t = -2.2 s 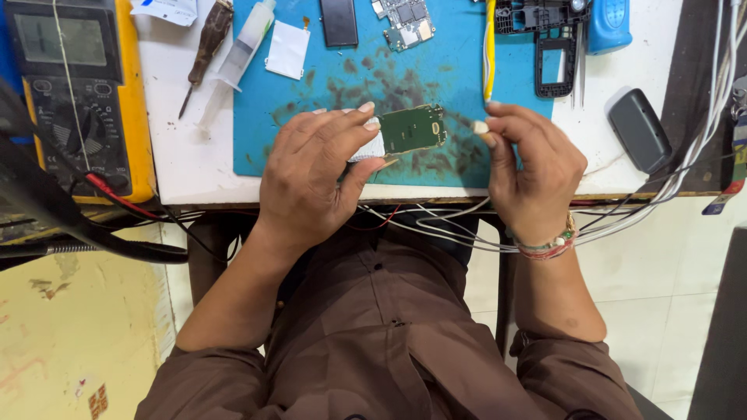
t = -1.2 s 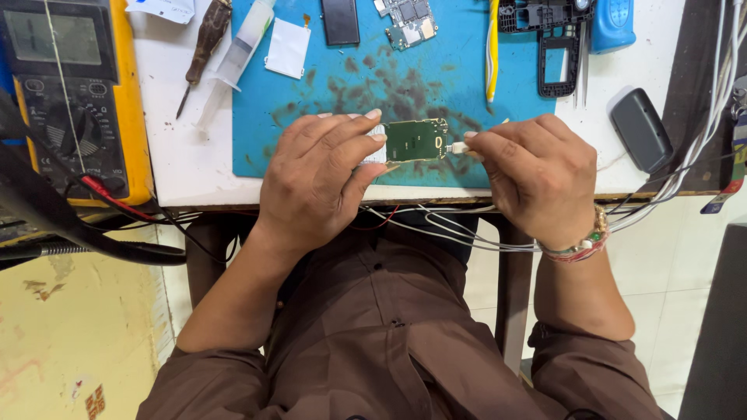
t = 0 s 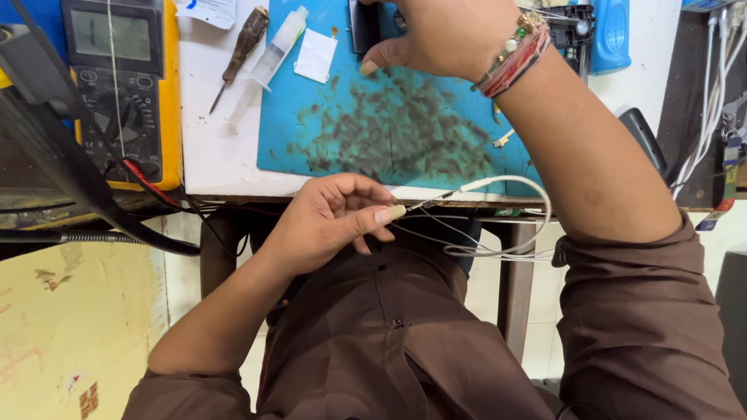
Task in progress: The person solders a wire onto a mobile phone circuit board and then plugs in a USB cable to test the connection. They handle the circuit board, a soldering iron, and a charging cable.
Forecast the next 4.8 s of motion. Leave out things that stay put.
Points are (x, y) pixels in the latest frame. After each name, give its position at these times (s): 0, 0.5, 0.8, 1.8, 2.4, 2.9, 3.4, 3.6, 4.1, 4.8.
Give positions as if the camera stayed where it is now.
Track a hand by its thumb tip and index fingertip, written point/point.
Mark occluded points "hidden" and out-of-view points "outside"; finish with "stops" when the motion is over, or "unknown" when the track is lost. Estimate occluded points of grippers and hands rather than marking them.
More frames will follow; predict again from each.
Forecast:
green phone circuit board: (411, 208) (437, 187) (431, 167) (420, 170) (422, 176) (427, 189) (427, 189) (428, 186) (445, 178) (446, 147)
white USB charging cable: (533, 186) (567, 91) (517, 31) (476, 36) (502, 56) (519, 88) (518, 90) (512, 79) (554, 40) (604, 129)
black phone battery: (489, 30) (608, 27) (675, 25) (454, 202) (438, 190) (442, 198) (441, 200) (442, 198) (452, 184) hidden
left hand: (383, 211)/(391, 203) (405, 198)/(436, 182) (411, 185)/(452, 161) (429, 206)/(442, 157) (430, 219)/(448, 165) (431, 228)/(454, 175) (432, 229)/(456, 179) (434, 229)/(456, 182) (442, 219)/(458, 173) (442, 168)/(445, 115)

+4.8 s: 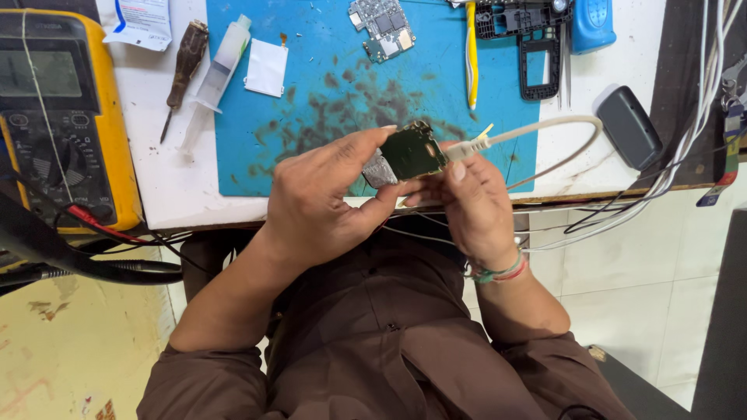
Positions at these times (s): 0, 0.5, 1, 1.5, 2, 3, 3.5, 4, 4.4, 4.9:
green phone circuit board: (403, 155) (413, 165) (414, 168) (433, 161) (437, 162) (453, 164) stops
white USB charging cable: (572, 119) (576, 163) (571, 173) (584, 163) (583, 171) (575, 205) stops
left hand: (400, 180)/(391, 127) (400, 180)/(399, 131) (409, 183)/(401, 136) (421, 187)/(428, 141) (412, 181)/(439, 149) (436, 200)/(434, 140) stops
right hand: (460, 167)/(427, 152) (443, 172)/(410, 159) (440, 172)/(412, 162) (456, 168)/(432, 156) (459, 172)/(432, 152) (461, 176)/(438, 143) (466, 173)/(442, 146) stops

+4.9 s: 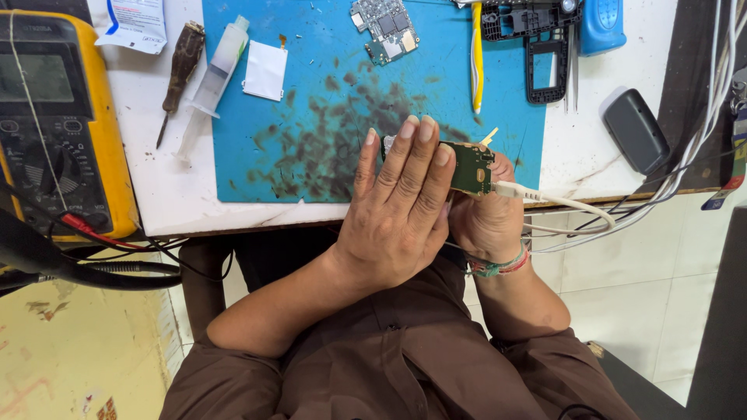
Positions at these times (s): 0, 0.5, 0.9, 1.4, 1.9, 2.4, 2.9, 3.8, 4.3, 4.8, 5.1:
green phone circuit board: (463, 167) (464, 167) (465, 167) (464, 167) (464, 166) (463, 167) (464, 167) (467, 166) (443, 162) (446, 194) (447, 204)
white USB charging cable: (588, 208) (588, 208) (589, 208) (588, 207) (588, 205) (587, 206) (588, 206) (597, 204) (578, 148) (601, 133) (597, 139)
black phone battery: hidden hidden hidden hidden hidden hidden hidden hidden (518, 132) (539, 111) (534, 112)
right hand: (475, 183)/(452, 152) (478, 183)/(453, 152) (476, 182)/(455, 153) (478, 179)/(453, 154) (477, 178)/(452, 153) (478, 178)/(454, 152) (476, 179)/(452, 151) (478, 175)/(455, 154) (511, 143)/(530, 117) (551, 193)/(550, 130) (533, 147)/(511, 141)

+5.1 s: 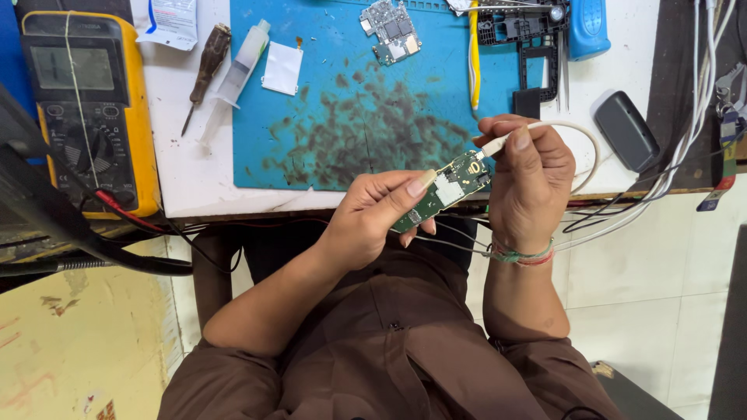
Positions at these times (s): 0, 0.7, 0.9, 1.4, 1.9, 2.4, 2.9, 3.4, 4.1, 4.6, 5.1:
green phone circuit board: (444, 190) (412, 159) (405, 152) (399, 142) (382, 141) (361, 136) (360, 136) (358, 138) (359, 140) (366, 131) (356, 162)
white USB charging cable: (578, 127) (629, 172) stops
left hand: (416, 182)/(446, 183) (380, 170)/(416, 144) (372, 168)/(409, 136) (352, 185)/(397, 134) (335, 225)/(372, 153) (347, 242)/(352, 225) (350, 238)/(350, 223) (130, 255)/(96, 238) (58, 207)/(38, 196) (213, 228)/(159, 224) (340, 180)/(345, 124)
right hand: (521, 135)/(501, 132) (482, 158)/(483, 139) (422, 180)/(438, 146) (386, 193)/(410, 147) (393, 176)/(395, 141) (386, 163)/(381, 126) (389, 160)/(389, 123) (380, 159)/(383, 128) (380, 160)/(384, 130) (392, 157)/(401, 130) (392, 179)/(399, 163)

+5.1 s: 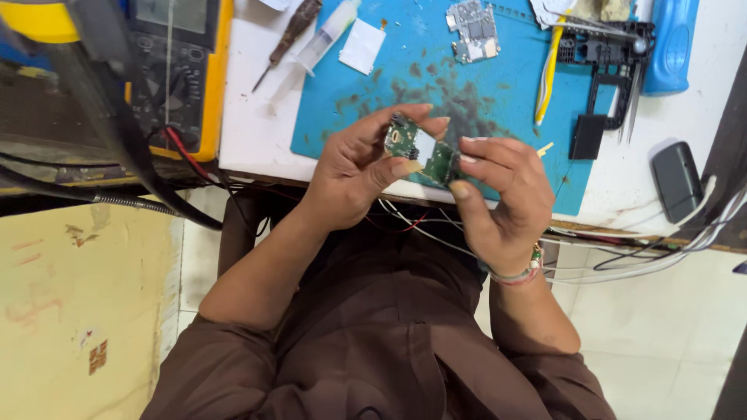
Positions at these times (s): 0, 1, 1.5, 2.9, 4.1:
green phone circuit board: (425, 153) (423, 177) (435, 192) (409, 160) (464, 196)
left hand: (408, 167)/(423, 113) (405, 171)/(427, 130) (419, 179)/(438, 149) (369, 122)/(422, 117) (424, 151)/(480, 159)
right hand: (453, 178)/(467, 163) (436, 179)/(459, 174) (441, 161)/(461, 163) (450, 153)/(477, 154) (469, 223)/(504, 219)

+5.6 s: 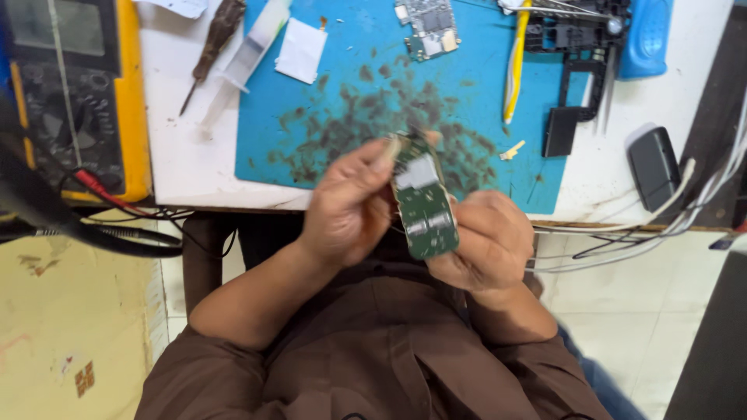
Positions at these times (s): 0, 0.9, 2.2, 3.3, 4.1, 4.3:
green phone circuit board: (421, 196) (385, 134) (388, 138) (388, 141) (393, 140) (394, 141)
curved metal tweezers: (572, 13) (543, 1) (470, 190) (466, 194) (481, 163) (539, 204)
left hand: (384, 155)/(424, 142) (387, 151)/(377, 81) (390, 157)/(392, 118) (391, 157)/(394, 112) (397, 157)/(393, 97) (400, 159)/(395, 109)
right hand: (426, 216)/(441, 219) (573, 36)/(572, 19) (448, 168)/(462, 160) (447, 172)/(462, 164) (478, 151)/(477, 145) (545, 173)/(516, 158)

